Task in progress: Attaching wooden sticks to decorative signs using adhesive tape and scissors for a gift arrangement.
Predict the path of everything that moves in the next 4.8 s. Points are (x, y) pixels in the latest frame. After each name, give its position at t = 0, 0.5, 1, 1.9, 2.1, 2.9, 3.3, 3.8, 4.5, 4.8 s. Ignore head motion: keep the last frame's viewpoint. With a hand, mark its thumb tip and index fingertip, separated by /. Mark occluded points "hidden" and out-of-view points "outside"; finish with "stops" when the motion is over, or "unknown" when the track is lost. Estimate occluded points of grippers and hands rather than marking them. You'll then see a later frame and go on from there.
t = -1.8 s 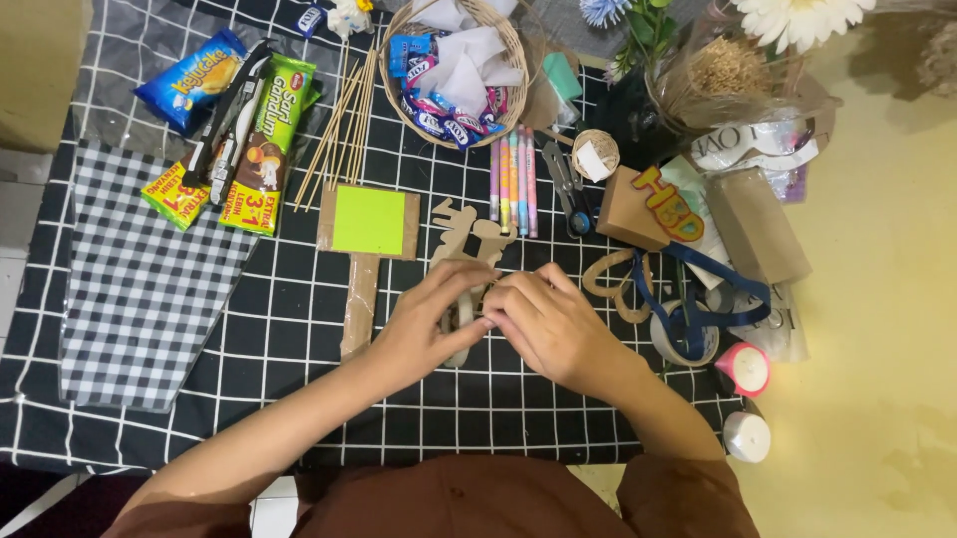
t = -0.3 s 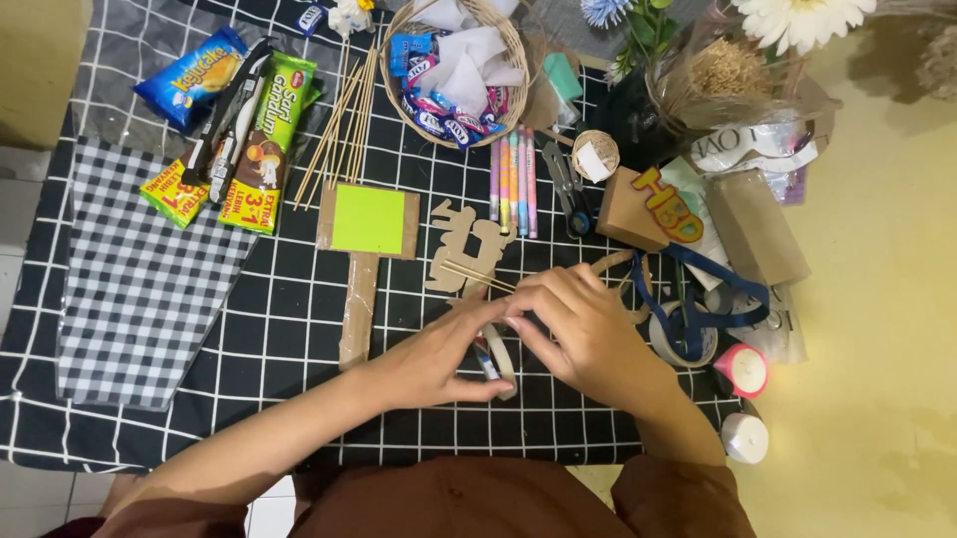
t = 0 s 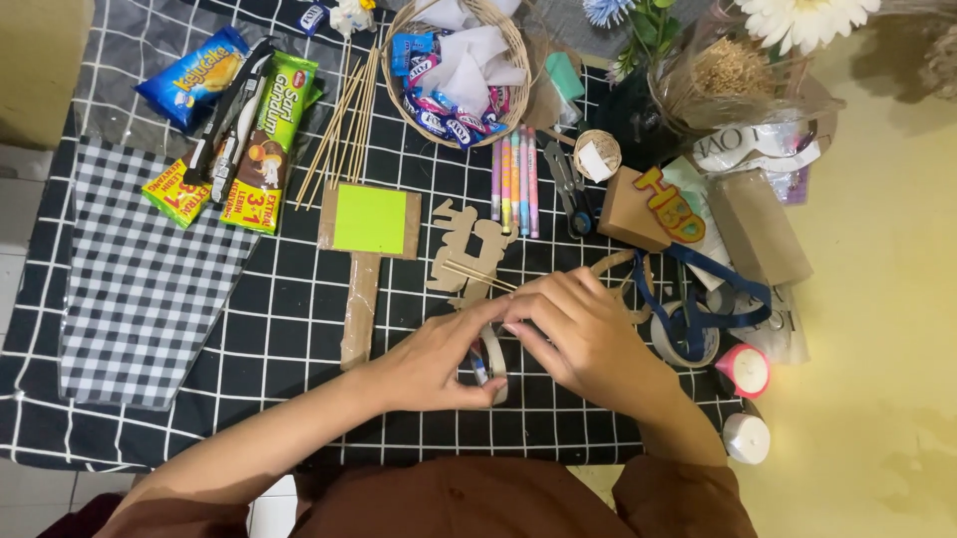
roll of clear adhesive tape: (490, 366) (492, 397) (492, 396) (488, 396) (488, 397) (489, 395) (484, 397) (461, 393) (465, 376) (464, 376)
black scissors with blue-lined handles: (574, 202) (574, 202) (574, 202) (572, 200) (572, 200) (573, 334) (555, 350) (541, 349) (539, 339) (539, 338)
left hand: (501, 386)/(516, 302) (506, 385)/(535, 306) (505, 389)/(527, 299) (497, 389)/(524, 306) (498, 390)/(526, 307) (500, 389)/(526, 298) (499, 379)/(526, 303) (500, 372)/(524, 304) (472, 335)/(512, 285) (480, 337)/(508, 276)
right hand: (511, 328)/(508, 323) (521, 321)/(520, 316) (515, 314)/(516, 309) (581, 224)/(600, 219) (586, 222)/(605, 221) (602, 372)/(604, 328) (583, 386)/(586, 346) (574, 377)/(577, 346) (568, 365)/(578, 347) (568, 363)/(580, 347)

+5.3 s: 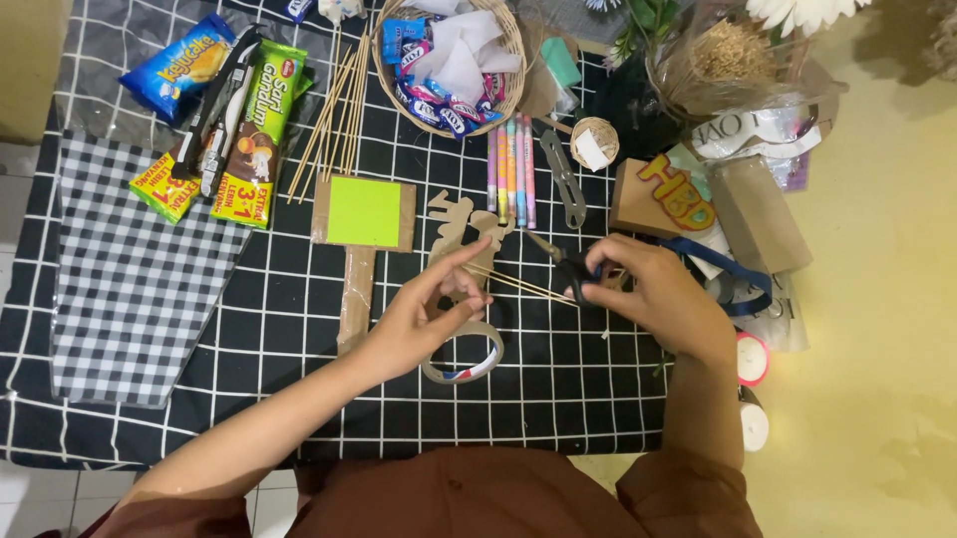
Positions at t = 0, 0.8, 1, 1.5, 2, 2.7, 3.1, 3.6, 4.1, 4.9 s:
roll of clear adhesive tape: (462, 351) (467, 336) (466, 355) (469, 368) (468, 365) (469, 367) (469, 369) (459, 372) (449, 377) (450, 364)
black scissors with blue-lined handles: (567, 266) (502, 354) (509, 346) (514, 353) (535, 324) (519, 313) (523, 312) (505, 331) (509, 356) (621, 268)
left hand: (474, 306)/(487, 240) (456, 279)/(442, 201) (451, 269)/(426, 187) (485, 353)/(447, 202) (489, 365)/(470, 219) (483, 370)/(478, 234) (485, 382)/(484, 238) (467, 392)/(467, 223) (455, 410)/(441, 240) (437, 365)/(427, 238)
right hand: (582, 296)/(589, 277) (479, 373)/(468, 364) (492, 371)/(474, 374) (502, 380)/(466, 358) (540, 369)/(569, 338) (543, 351)/(558, 323) (552, 331)/(562, 321) (524, 361)/(533, 360) (524, 381)/(535, 389) (627, 290)/(624, 285)

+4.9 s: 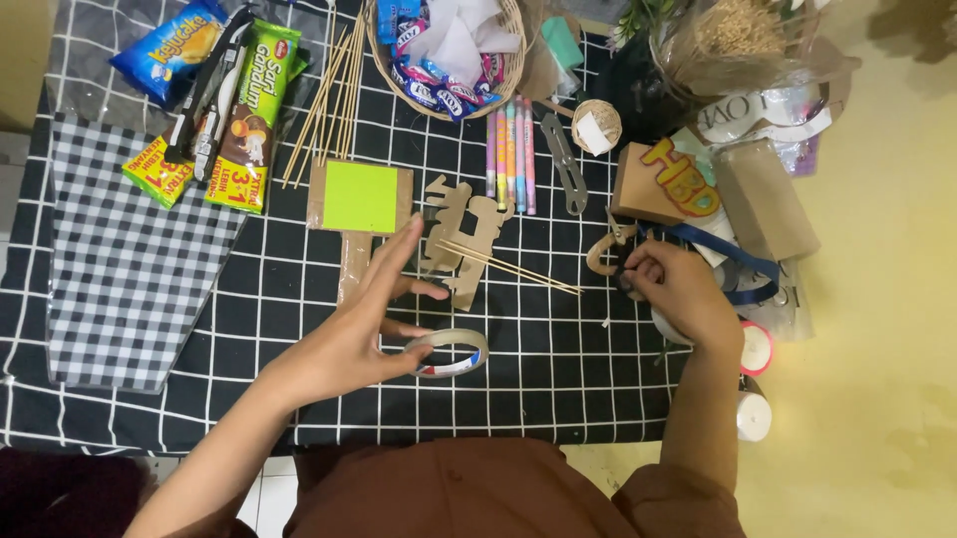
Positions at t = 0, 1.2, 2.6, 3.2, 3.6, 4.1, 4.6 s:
roll of clear adhesive tape: (447, 353) (573, 352) stops
left hand: (431, 351)/(420, 222) (480, 294)/(467, 188) (445, 253)/(472, 184) (454, 247)/(489, 192) (462, 257)/(512, 203) (468, 241)/(499, 188) (467, 244)/(502, 186)
right hand: (628, 279)/(625, 274) (539, 233)/(532, 219) (526, 280)/(540, 234) (528, 275)/(537, 234) (529, 273)/(538, 235) (597, 293)/(595, 252) (592, 292)/(591, 257)

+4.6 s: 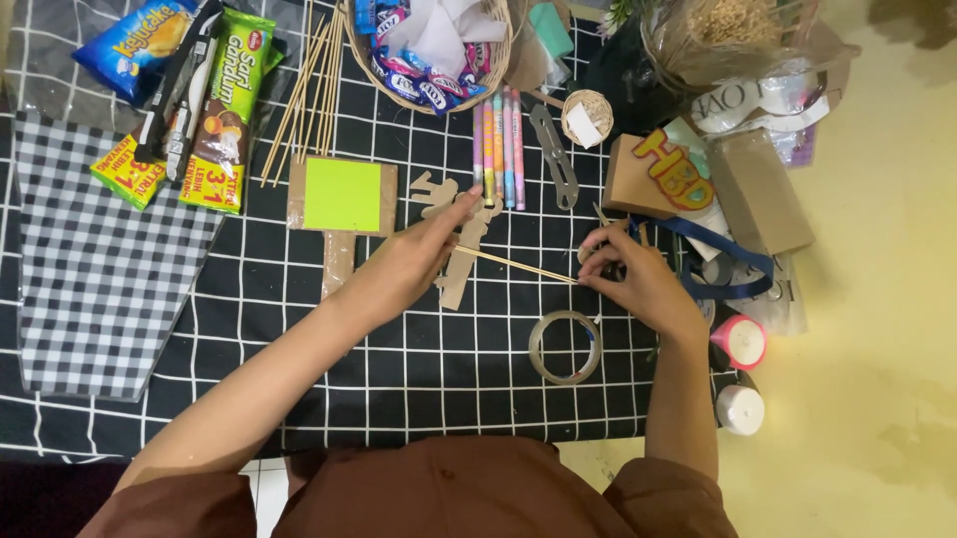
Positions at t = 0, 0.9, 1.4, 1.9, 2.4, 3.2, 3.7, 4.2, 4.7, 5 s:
pair of thin wooden sticks: (508, 263) (505, 264) (501, 263) (491, 261) (489, 258) (487, 260) (487, 261) (489, 265) stops
left hand: (451, 243)/(485, 184) (447, 243)/(483, 188) (449, 244)/(481, 188) (448, 244)/(476, 177) (408, 239)/(428, 155) (419, 239)/(450, 171) (438, 242)/(474, 170) (434, 237)/(477, 148) (428, 262)/(465, 148) (424, 266)/(461, 150)
right hand: (583, 288)/(581, 253) (582, 297)/(575, 259) (526, 279)/(533, 251) (503, 264)/(515, 236) (502, 264)/(513, 235) (500, 264)/(510, 235) (501, 264)/(511, 235) (492, 256)/(490, 253) (466, 258)/(471, 252) (467, 259)/(471, 252)

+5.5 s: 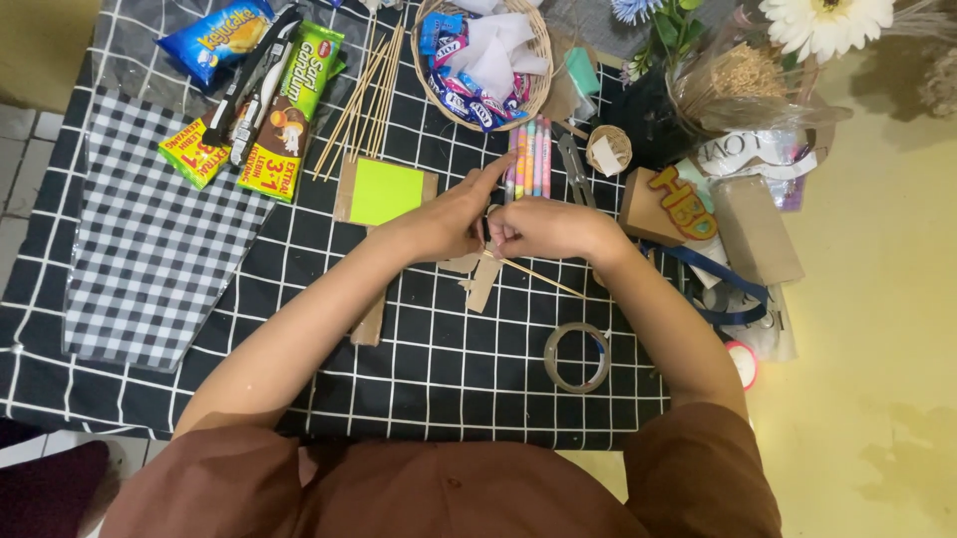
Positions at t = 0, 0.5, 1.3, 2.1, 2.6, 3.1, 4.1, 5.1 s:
left hand: (465, 261)/(510, 156) (469, 253)/(511, 151) (468, 249)/(511, 150) (465, 250)/(510, 154) (471, 250)/(512, 155) (471, 252)/(501, 142) (470, 249)/(500, 139) (474, 244)/(500, 147)
right hand: (500, 255)/(503, 251) (495, 256)/(500, 249) (493, 261)/(504, 249) (500, 249)/(502, 244) (493, 243)/(505, 234) (506, 240)/(510, 235) (507, 253)/(521, 246) (504, 194)/(486, 195)

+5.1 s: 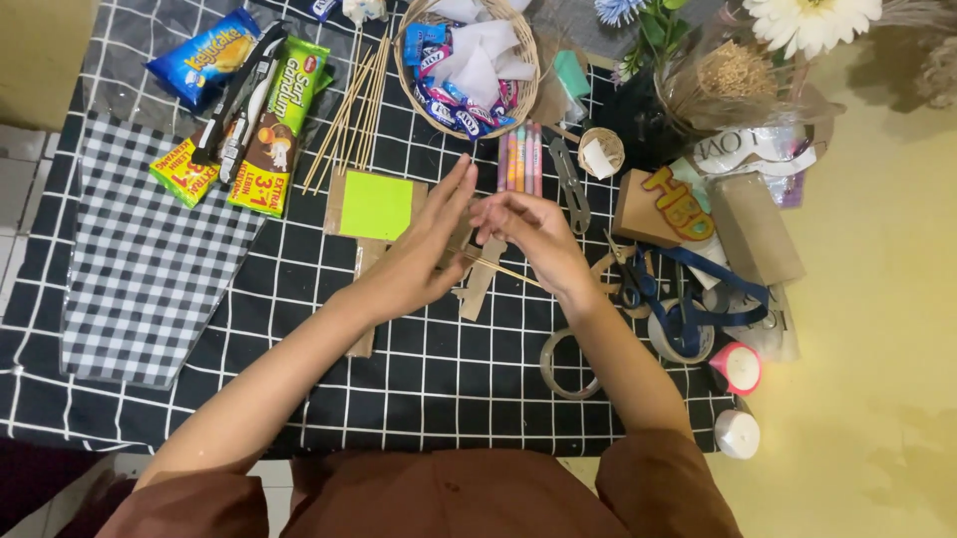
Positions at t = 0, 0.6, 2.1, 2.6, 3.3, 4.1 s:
left hand: (460, 256)/(479, 159) (414, 222)/(417, 139) (453, 270)/(444, 215) stops
right hand: (488, 206)/(471, 206) (488, 198)/(485, 199) (465, 248)/(470, 247) (463, 243)/(467, 246) (463, 239)/(471, 241) (464, 239)/(480, 233)

